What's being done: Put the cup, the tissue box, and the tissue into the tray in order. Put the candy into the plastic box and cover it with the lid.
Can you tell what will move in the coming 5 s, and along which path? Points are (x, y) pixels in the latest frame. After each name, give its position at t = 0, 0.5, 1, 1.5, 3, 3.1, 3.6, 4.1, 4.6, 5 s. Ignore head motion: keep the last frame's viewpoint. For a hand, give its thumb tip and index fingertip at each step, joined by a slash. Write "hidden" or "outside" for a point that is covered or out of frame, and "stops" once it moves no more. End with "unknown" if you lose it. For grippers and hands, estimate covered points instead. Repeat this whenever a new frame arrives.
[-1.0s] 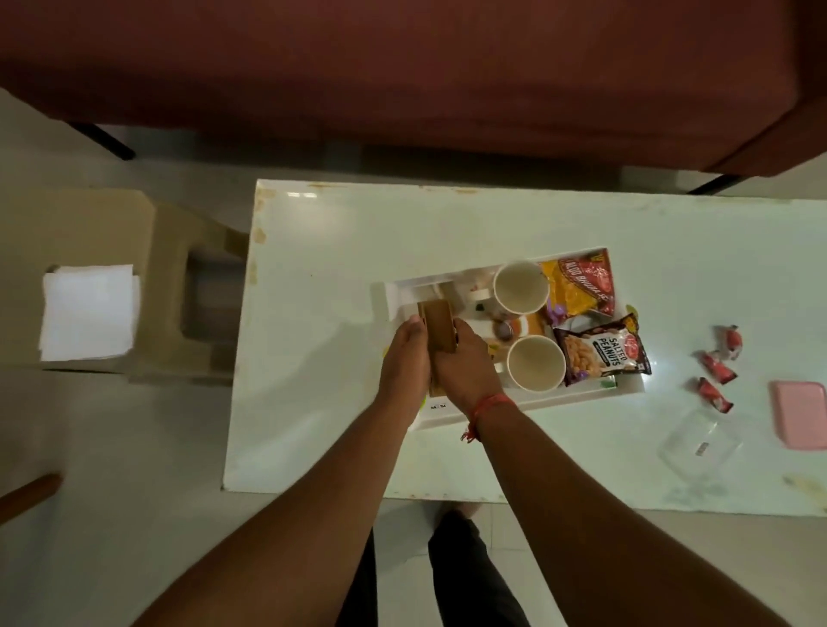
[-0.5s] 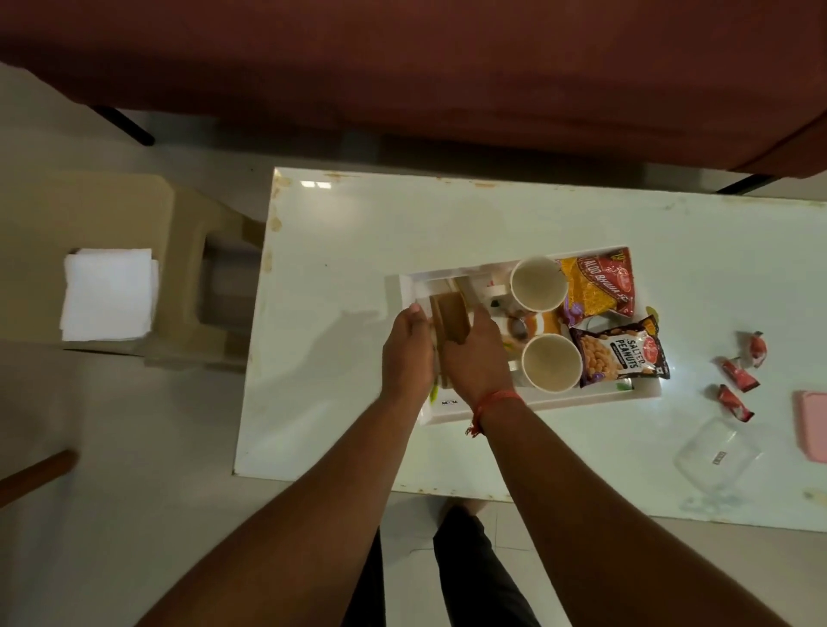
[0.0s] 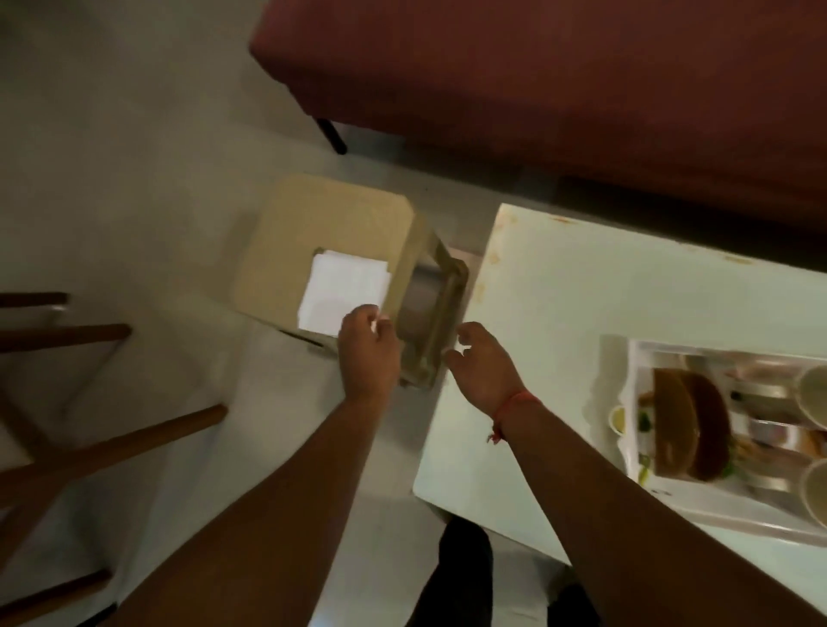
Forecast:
stack of white tissues: (344, 293) (350, 294) (397, 345) (549, 392) (713, 419) (706, 425) (695, 425) (734, 388) stops
white serving tray: (765, 437) (765, 437) (765, 437) (765, 437) (765, 437) (765, 437) (765, 437) (765, 437) (730, 430) (770, 411)
left hand: (381, 318)/(382, 317) (322, 304)/(304, 303) (380, 356)/(382, 348) (567, 432)/(582, 413) (717, 366)/(717, 357) (709, 371)/(710, 364) (721, 376)/(685, 360) (607, 378)/(584, 389) (628, 392)/(632, 401) (672, 330)/(658, 341)
right hand: (448, 352)/(454, 336) (358, 296)/(384, 300) (412, 357)/(415, 343) (566, 450)/(562, 408) (724, 475)/(729, 457) (718, 475)/(723, 457) (697, 485)/(713, 471) outside outside outside

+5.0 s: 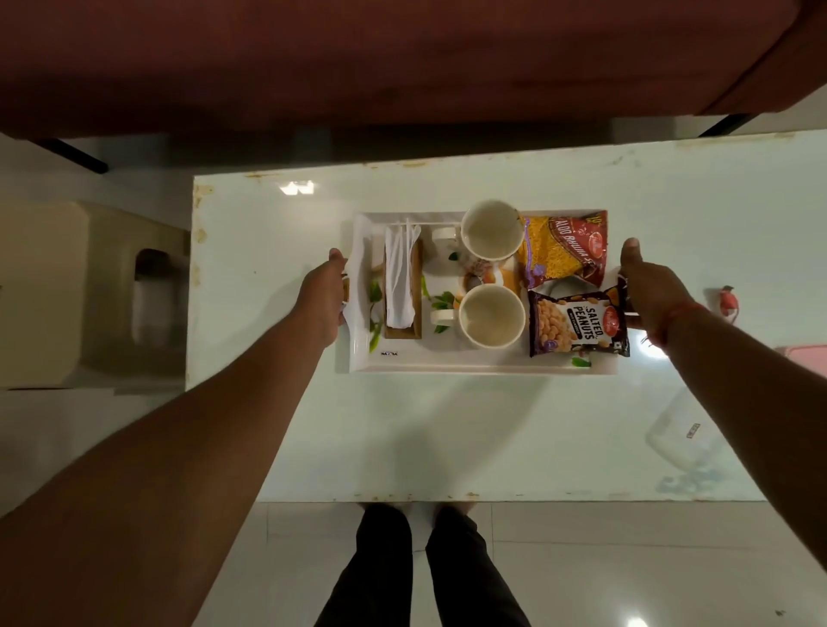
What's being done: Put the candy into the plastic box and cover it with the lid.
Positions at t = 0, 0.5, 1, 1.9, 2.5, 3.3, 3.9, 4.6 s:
red wrapped candy: (728, 304) (728, 304) (728, 304) (744, 295) (731, 326) (772, 423) (772, 423) hidden
red wrapped candy: (713, 338) (713, 338) (713, 338) (716, 332) (729, 375) (750, 441) (750, 441) hidden
red wrapped candy: (710, 369) (710, 369) (710, 369) (710, 369) (759, 407) (731, 452) (731, 452) hidden
pink plastic lid: (808, 358) (808, 358) (808, 358) (808, 358) (808, 358) (808, 358) (817, 360) (719, 436)
left hand: (338, 250)/(352, 264) (344, 263)/(356, 280) (370, 225)/(370, 221) (711, 360)/(708, 335) (770, 416)/(749, 407) (713, 402)/(714, 390) (730, 379)/(729, 370) (738, 409)/(730, 387)
right hand: (629, 238)/(604, 284) (630, 237)/(607, 292) (665, 282)/(658, 307) (744, 332)/(726, 300) (758, 335)/(747, 324) (811, 431)/(806, 406) outside (792, 455)/(795, 440)

